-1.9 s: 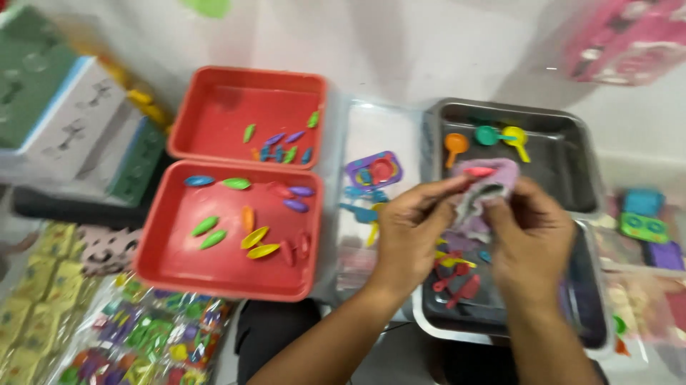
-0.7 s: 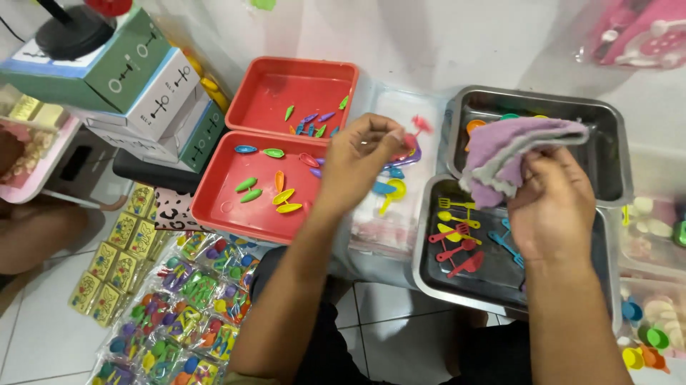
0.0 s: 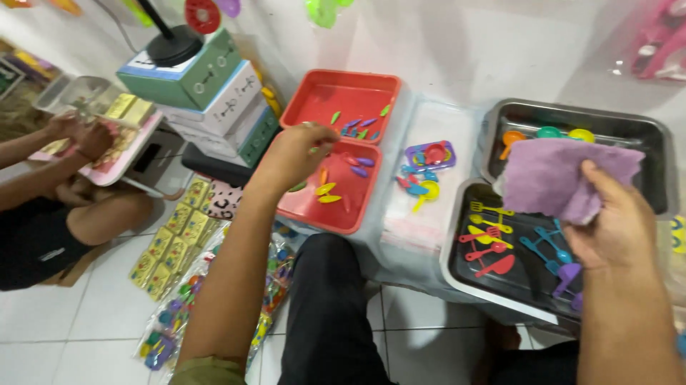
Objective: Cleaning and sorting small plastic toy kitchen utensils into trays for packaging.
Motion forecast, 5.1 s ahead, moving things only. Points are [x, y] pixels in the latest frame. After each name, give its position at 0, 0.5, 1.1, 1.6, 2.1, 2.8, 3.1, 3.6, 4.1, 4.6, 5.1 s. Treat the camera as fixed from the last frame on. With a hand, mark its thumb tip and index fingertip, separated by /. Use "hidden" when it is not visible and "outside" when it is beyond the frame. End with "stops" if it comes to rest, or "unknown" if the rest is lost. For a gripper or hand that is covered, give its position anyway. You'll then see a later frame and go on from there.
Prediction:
purple and grey cloth: [566, 179] [523, 182] [527, 174] [526, 171] [515, 161] [491, 190] [506, 183] [503, 183] [521, 185] [535, 175] [506, 180]
yellow toy vegetable piece: [327, 194] [327, 194] [326, 200] [354, 166] [495, 158] hidden hidden hidden [484, 167] [494, 150] [504, 155]
left hand: [327, 151]/[334, 142] [325, 202]/[326, 182] [319, 219]/[331, 198] [362, 178]/[363, 166] [508, 164]/[511, 157] [490, 174]/[493, 150] [486, 194]/[499, 169] [486, 192]/[502, 167] [489, 176]/[494, 156] [487, 163]/[483, 145] [496, 174]/[484, 139]
right hand: [593, 171]/[590, 163] [547, 171]/[543, 160] [554, 166]/[549, 158] [557, 164]/[545, 156] [534, 172]/[529, 143] [493, 189]/[493, 194] [508, 178]/[501, 191] [509, 170]/[500, 180] [545, 177]/[524, 183] [544, 183]/[522, 179] [510, 175]/[512, 172]

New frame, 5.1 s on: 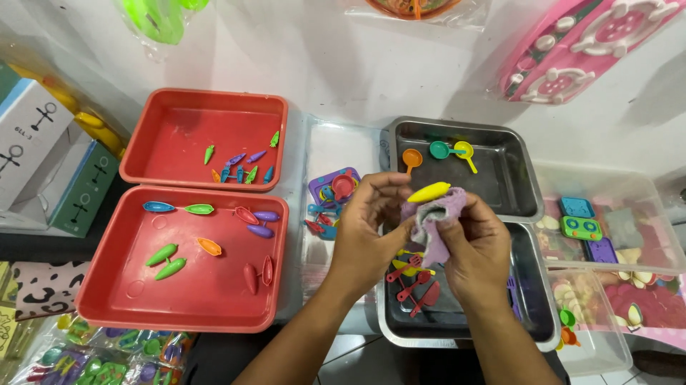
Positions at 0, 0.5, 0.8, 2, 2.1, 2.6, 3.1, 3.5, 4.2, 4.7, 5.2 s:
purple and grey cloth: [437, 222] [441, 215] [438, 216] [456, 197] [468, 200] [433, 213] [452, 200] [392, 124] [367, 141] stops
yellow toy vegetable piece: [429, 194] hidden hidden [373, 180] [359, 189] [348, 198] [338, 206] [331, 212] [331, 212] hidden hidden
left hand: [427, 218]/[407, 179] [418, 226]/[422, 181] [405, 229]/[421, 184] [383, 191]/[377, 175] [367, 201]/[363, 186] [408, 218]/[407, 195] [373, 221]/[365, 194] [335, 291]/[349, 279] [309, 244]/[322, 226] [311, 236]/[319, 233] [295, 238]/[291, 234]
right hand: [439, 216]/[438, 211] [449, 202]/[434, 212] [443, 206]/[432, 215] [496, 186]/[477, 180] [536, 177]/[489, 168] [451, 203]/[440, 195] [478, 190]/[475, 174] [416, 118]/[442, 98] [354, 259]/[350, 252] [344, 243]/[336, 239] [340, 218]/[337, 207]

